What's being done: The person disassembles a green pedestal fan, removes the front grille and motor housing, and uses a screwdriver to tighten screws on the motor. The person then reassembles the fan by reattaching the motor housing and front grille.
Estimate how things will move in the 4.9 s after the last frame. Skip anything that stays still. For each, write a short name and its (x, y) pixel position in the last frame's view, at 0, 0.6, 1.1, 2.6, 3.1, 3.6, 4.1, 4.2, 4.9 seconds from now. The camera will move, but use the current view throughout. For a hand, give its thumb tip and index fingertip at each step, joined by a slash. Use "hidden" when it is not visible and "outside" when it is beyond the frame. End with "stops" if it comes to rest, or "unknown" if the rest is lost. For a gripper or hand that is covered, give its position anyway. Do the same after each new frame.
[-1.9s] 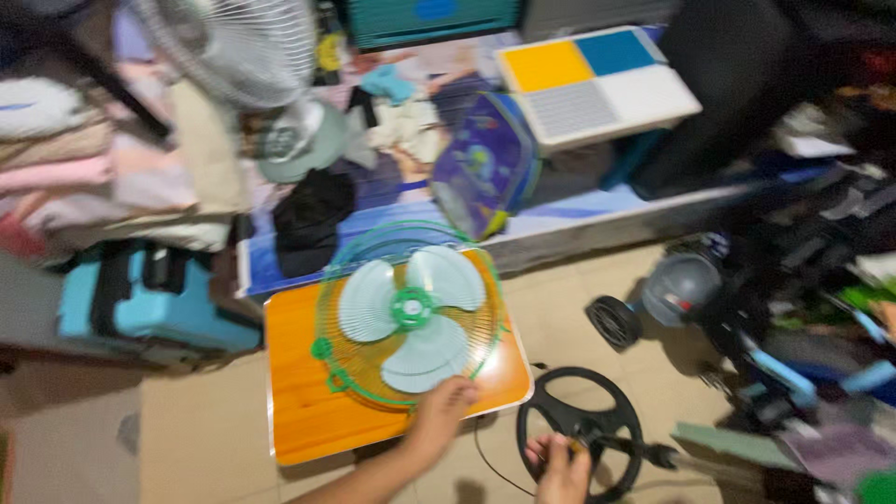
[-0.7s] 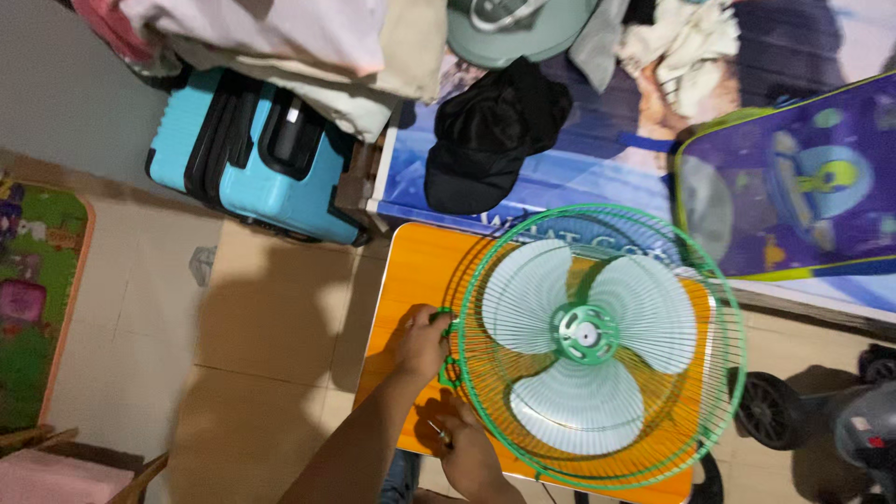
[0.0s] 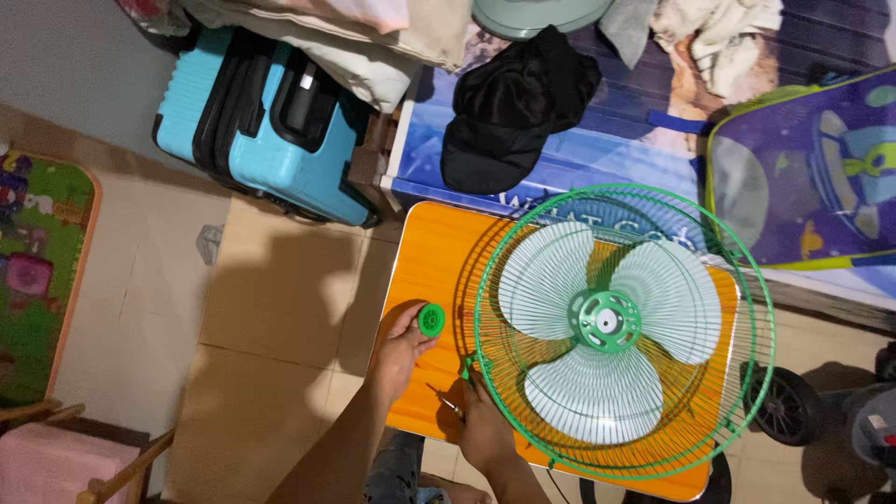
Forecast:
black and yellow screwdriver: (449, 403) hidden hidden outside outside outside outside outside outside
left hand: (422, 323)/(428, 309) (478, 340)/(479, 327) outside outside outside outside outside outside outside
right hand: (455, 412)/(467, 377) (543, 489)/(525, 471) outside outside outside outside outside outside outside

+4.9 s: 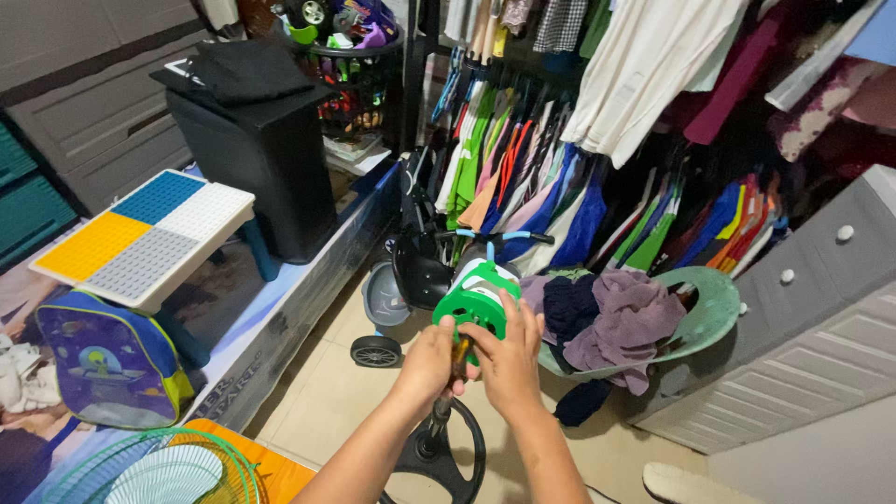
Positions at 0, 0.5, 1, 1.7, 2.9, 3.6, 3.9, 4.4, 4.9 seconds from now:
black and yellow screwdriver: (459, 357) (455, 344) (453, 339) (460, 345) (456, 336) stops
left hand: (451, 316)/(470, 345) (450, 344)/(433, 344) (442, 348)/(428, 347) (447, 353)/(446, 349) (458, 352)/(440, 345) (453, 345)/(439, 339) (461, 355)/(440, 337) (458, 343)/(439, 340) (452, 336)/(441, 348)
right hand: (477, 347)/(464, 327) (470, 342)/(465, 321) (481, 332)/(491, 322) (461, 363)/(466, 355) (484, 339)/(491, 330) (483, 324)/(469, 310) (480, 326)/(475, 307) (486, 327)/(470, 313) (481, 329)/(469, 312)

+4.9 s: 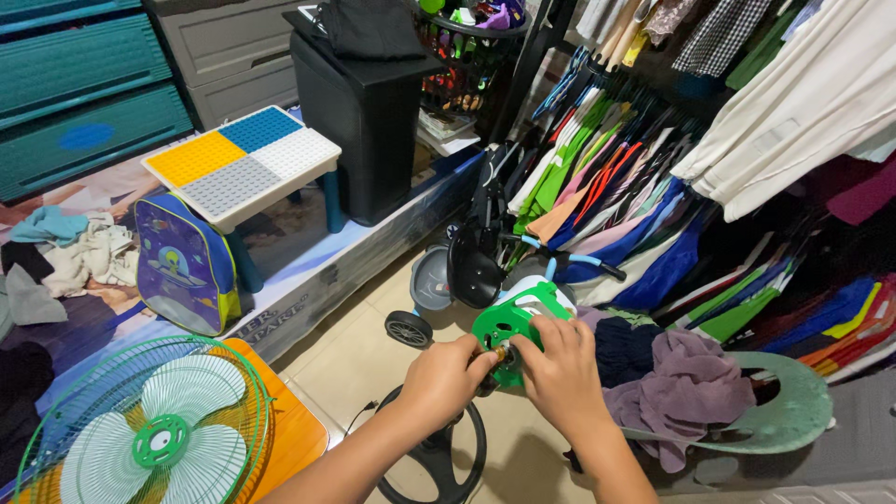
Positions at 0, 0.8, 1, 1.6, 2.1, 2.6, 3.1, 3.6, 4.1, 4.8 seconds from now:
black and yellow screwdriver: (496, 357) (480, 364) (464, 364) (451, 392) (479, 452) (427, 487) (428, 481) (482, 435) (489, 417) (468, 418)
small metal screw: hidden hidden hidden (547, 368) (518, 423) (486, 464) (494, 447) (521, 405) (521, 392) (521, 384)
left hand: (493, 357)/(477, 364) (472, 361)/(458, 372) (457, 362)/(447, 372) (438, 413)/(445, 414) (461, 470)/(464, 464) (407, 501)/(414, 489) (411, 497)/(416, 477) (467, 458)/(466, 441) (483, 441)/(474, 432) (459, 437)/(458, 421)
right hand: (525, 359)/(517, 338) (524, 366)/(522, 350) (523, 366)/(519, 353) (551, 372)/(563, 369) (521, 431)/(541, 409) (496, 469)/(513, 455) (504, 451)/(521, 440) (532, 407)/(544, 398) (533, 390)/(537, 386) (534, 380)/(535, 382)

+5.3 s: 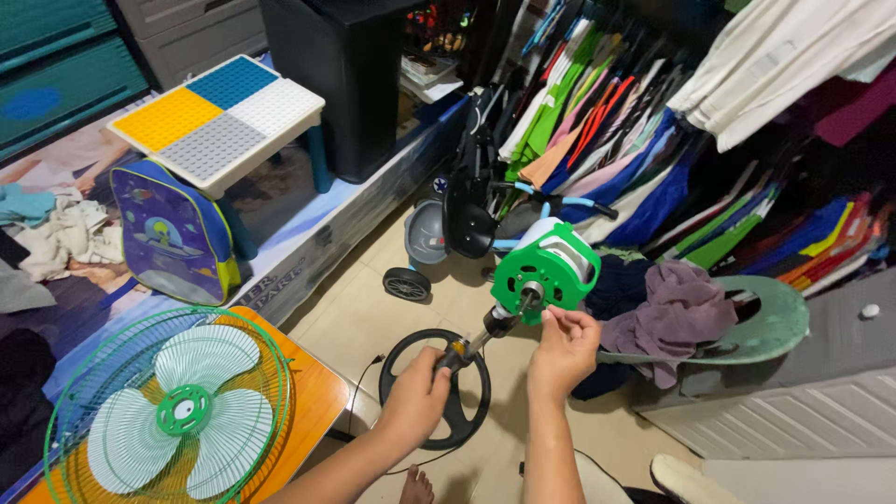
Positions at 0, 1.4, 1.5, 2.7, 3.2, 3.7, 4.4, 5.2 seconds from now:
black and yellow screwdriver: (452, 353) (511, 346) (515, 340) (509, 334) (512, 332) (521, 326) stops
left hand: (447, 366)/(443, 355) (505, 361)/(501, 352) (511, 353)/(507, 348) (501, 336)/(505, 337) (504, 335)/(507, 339) (520, 341)/(517, 346) (514, 339)/(517, 337) (509, 335)/(516, 335)
right hand: (548, 310)/(569, 309) (537, 305)/(541, 300) (538, 306)/(541, 300) (538, 308)/(539, 298) (539, 308)/(541, 298) (541, 310)/(540, 297) (543, 311)/(543, 300) (541, 314)/(546, 311)

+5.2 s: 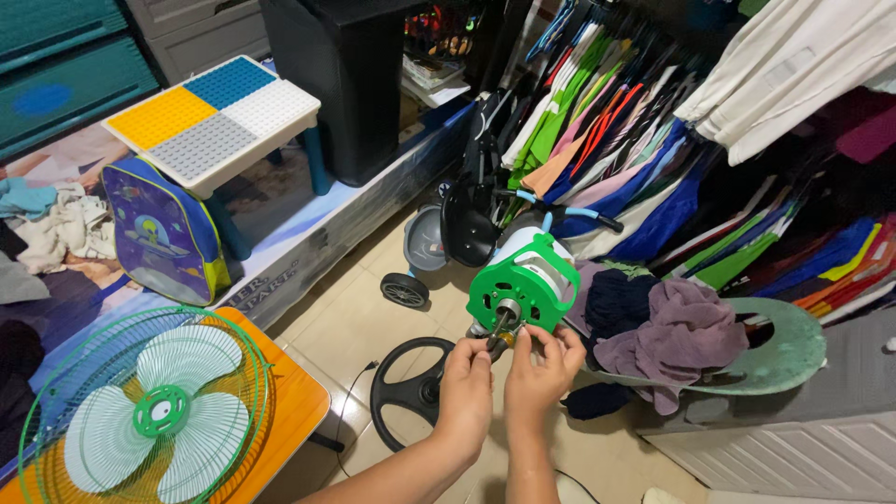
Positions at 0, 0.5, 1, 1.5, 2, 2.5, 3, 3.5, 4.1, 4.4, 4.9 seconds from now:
left hand: (486, 355)/(494, 355) (497, 371)/(481, 348) (493, 366)/(489, 372) (482, 363)/(480, 365) (498, 388)/(484, 365) (500, 388)/(491, 373) (493, 385)/(489, 369) (492, 372)/(482, 376) (492, 379)/(479, 362) (503, 403)/(500, 373) (495, 394)/(502, 374)
right hand: (523, 334)/(529, 330) (510, 350)/(495, 351) (515, 352)/(495, 349) (509, 344)/(487, 350) (512, 348)/(498, 348) (512, 345)/(497, 345) (509, 345)/(496, 349) (505, 352)/(483, 350) (507, 354)/(498, 349) stops

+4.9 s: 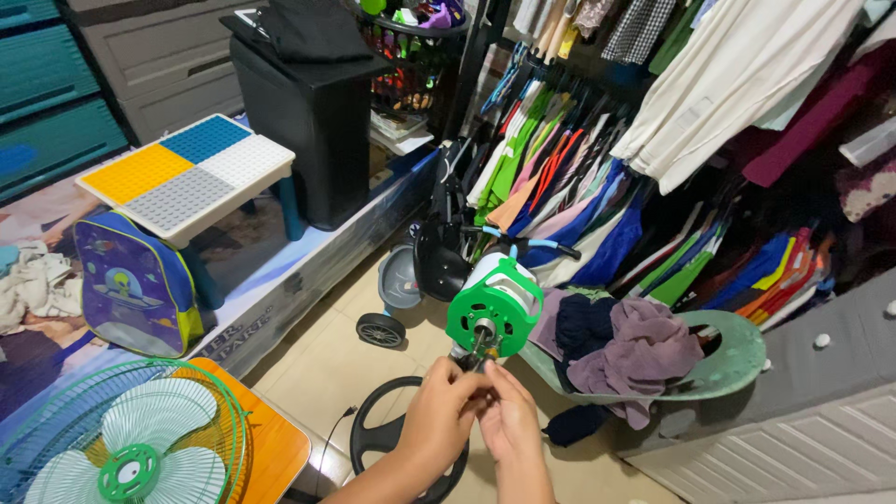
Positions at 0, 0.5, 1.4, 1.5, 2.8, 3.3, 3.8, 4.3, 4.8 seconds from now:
left hand: (481, 402)/(486, 382) (479, 402)/(487, 380) (480, 386)/(467, 374) (477, 384)/(463, 373) (470, 389)/(469, 373) (475, 369)/(477, 377) (479, 372)/(468, 366) (463, 373)/(478, 374) (480, 372)/(477, 370)
right hand: (493, 365)/(482, 362) (494, 368)/(483, 365) (493, 369)/(487, 367) (492, 368)/(486, 367) (521, 294)/(523, 288) stops

